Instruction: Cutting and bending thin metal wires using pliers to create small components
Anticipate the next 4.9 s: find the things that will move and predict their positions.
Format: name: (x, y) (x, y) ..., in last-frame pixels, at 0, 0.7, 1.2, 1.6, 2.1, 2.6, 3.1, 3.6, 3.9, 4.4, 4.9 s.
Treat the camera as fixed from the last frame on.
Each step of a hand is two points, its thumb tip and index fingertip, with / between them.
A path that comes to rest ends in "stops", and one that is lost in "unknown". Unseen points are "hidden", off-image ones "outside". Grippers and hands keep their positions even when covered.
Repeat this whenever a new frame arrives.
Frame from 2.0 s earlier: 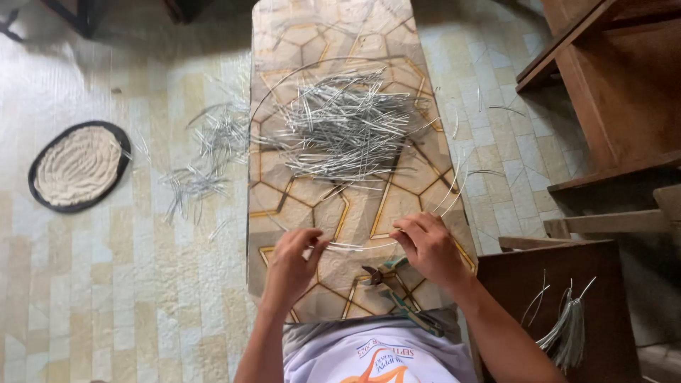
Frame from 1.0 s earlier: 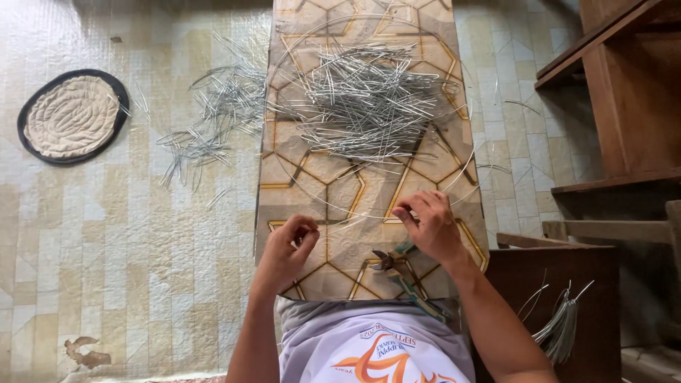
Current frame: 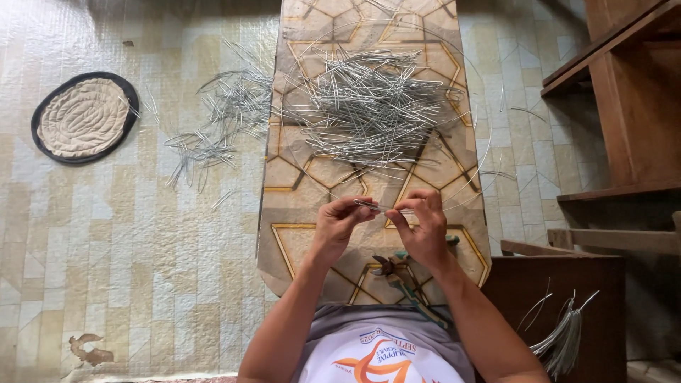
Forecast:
long curved wire loop: (452, 196) (449, 186) (452, 200) (453, 203) (454, 204) (459, 203) (453, 210) (448, 211) (454, 207) stops
small bunch of short wires: (372, 206) (356, 203) (355, 203) (355, 208) (350, 211) (350, 221) (346, 220) (339, 216) (341, 212) (335, 216) (340, 224)
left hand: (370, 208)/(370, 198) (334, 195)/(336, 191) (333, 195)/(336, 190) (383, 220)/(381, 215) (369, 223)/(365, 225) (363, 230)/(365, 232) (364, 229)/(363, 233) (311, 217)/(353, 205) (313, 213)/(347, 225) (312, 209)/(336, 228) (326, 223)/(346, 240)
right hand: (388, 210)/(397, 207) (384, 211)/(390, 201) (386, 214)/(386, 213) (382, 219)/(383, 217) (379, 220)/(377, 216) (395, 231)/(394, 222) (383, 230)/(382, 229) (377, 231)/(375, 230) (380, 227)/(379, 227) (378, 232)/(374, 233) (376, 232)/(370, 234)

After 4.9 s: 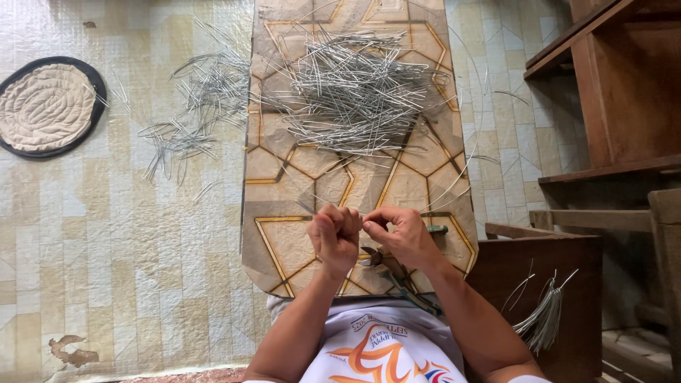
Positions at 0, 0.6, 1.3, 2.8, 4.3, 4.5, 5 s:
long curved wire loop: (445, 194) (449, 203) (447, 192) (436, 208) (439, 203) (442, 201) (445, 176)
small bunch of short wires: (328, 216) (341, 232) (356, 250) (356, 250) (356, 250) (356, 250) hidden
left hand: (313, 216)/(334, 232) (328, 203)/(351, 201) (358, 217)/(349, 199) (359, 205)/(366, 207) (363, 197)/(365, 199) (361, 190)/(363, 194) (368, 198)/(370, 199)
right hand: (365, 223)/(358, 226) (360, 223)/(361, 226) (373, 202)/(370, 203) (360, 194)/(364, 197) (361, 189)/(378, 205) (357, 197)/(375, 168) (372, 199)/(406, 174)

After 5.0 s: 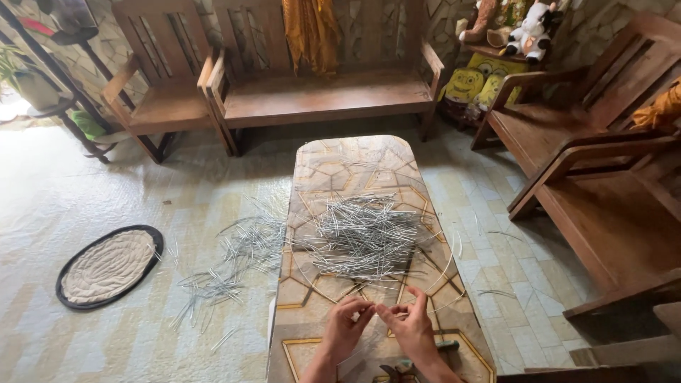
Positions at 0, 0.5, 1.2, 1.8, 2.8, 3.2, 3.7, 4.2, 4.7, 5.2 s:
long curved wire loop: (436, 285) (427, 287) (429, 286) (434, 283) (427, 284) (427, 283) (424, 286) (423, 282) stops
left hand: (376, 308)/(379, 310) (381, 314)/(373, 322) (380, 315)/(379, 323) (379, 314)/(374, 321) (377, 316)/(377, 318) (380, 317)/(375, 323) (379, 314)/(373, 320) (378, 315)/(372, 322) (379, 316)/(375, 322) (386, 318)/(393, 304)
right hand: (379, 308)/(407, 289) (372, 307)/(407, 287) (379, 306)/(402, 289) (380, 303)/(426, 286) (381, 305)/(391, 306) (382, 307)/(390, 305) (382, 303)/(390, 304) (384, 305)/(397, 303) (383, 304)/(396, 303) (391, 298)/(393, 300)

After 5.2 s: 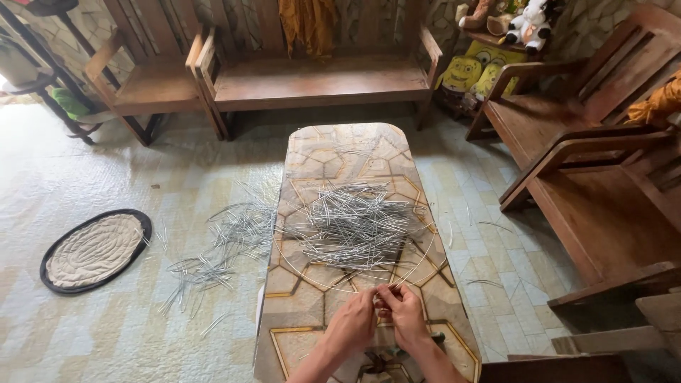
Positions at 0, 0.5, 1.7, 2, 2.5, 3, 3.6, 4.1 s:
left hand: (374, 307)/(381, 294) (375, 302)/(370, 310) (377, 298)/(373, 304) (375, 297)/(371, 306) (380, 303)/(373, 312) (383, 304)/(373, 315) (380, 302)/(367, 311) (379, 299)/(363, 303)
right hand: (380, 287)/(382, 289) (386, 289)/(385, 292) (392, 283)/(400, 291) (384, 285)/(389, 293) (385, 290)/(388, 294) (389, 286)/(390, 297) (389, 291)/(390, 289) (391, 288)/(393, 290)

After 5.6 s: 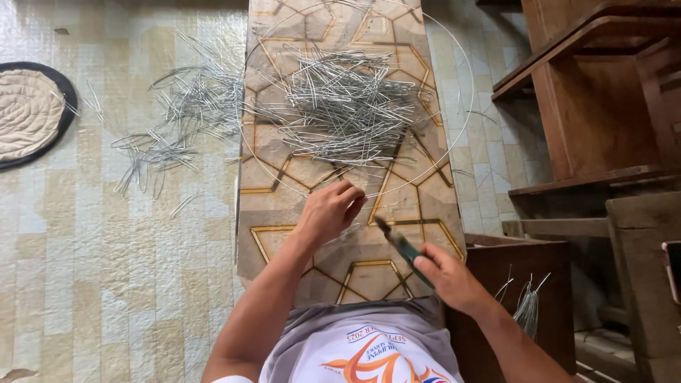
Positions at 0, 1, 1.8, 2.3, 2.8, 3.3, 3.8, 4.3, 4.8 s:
long curved wire loop: (420, 177) (425, 178) (428, 177) (426, 179) (416, 179) (415, 180) (414, 179) (413, 182) (392, 207)
green-handled cutting pliers: (402, 245) (402, 223) (401, 221) (403, 221) (479, 221) (487, 231) (479, 221) (405, 253) (424, 259)
left hand: (365, 199)/(361, 199) (363, 201)/(364, 200) (366, 202)/(366, 204) (367, 202)/(369, 203) (360, 199)/(360, 198) (362, 199)/(362, 198) (361, 199)/(360, 199) (365, 201)/(361, 199) (368, 215)/(367, 215)
right hand: (416, 261)/(419, 269) (410, 230)/(405, 239) (392, 245)/(396, 239) (392, 242)/(398, 248) (470, 264)/(469, 247) (461, 259)/(460, 252) (454, 253)/(450, 246) (404, 284)/(411, 271) (414, 208)/(409, 198)

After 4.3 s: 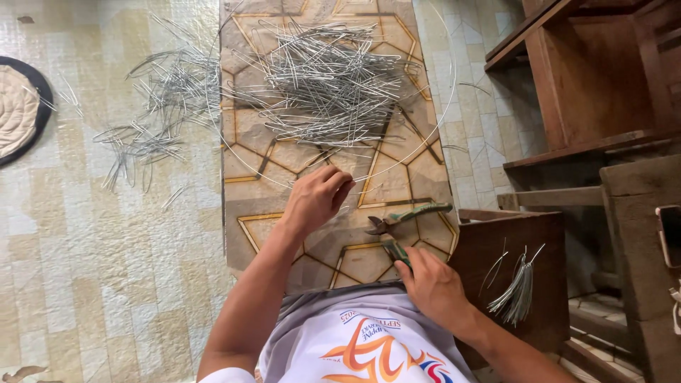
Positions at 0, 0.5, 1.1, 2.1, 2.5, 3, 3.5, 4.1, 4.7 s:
long curved wire loop: (402, 161) (381, 188) (442, 188) (435, 179) (448, 201) (451, 198) (442, 200) stops
small bunch of short wires: (336, 218) (336, 218) (336, 218) (324, 207) (303, 212) (316, 218) (295, 214) (301, 216) (297, 220)
left hand: (354, 182)/(349, 181) (356, 197)/(355, 198) (366, 159)/(366, 126) (348, 192)/(345, 192) (301, 211)/(303, 198) (301, 205)/(306, 198) (275, 191)/(281, 185) (268, 188)/(292, 177) (265, 187)/(280, 199)
right hand: (398, 265)/(405, 250) (404, 187)/(399, 178) (396, 202)/(387, 194) (382, 213)/(380, 207) (380, 216)/(377, 212) (361, 230)/(358, 216) (370, 236)/(364, 224) (380, 233)/(368, 229) (375, 232)/(366, 229)

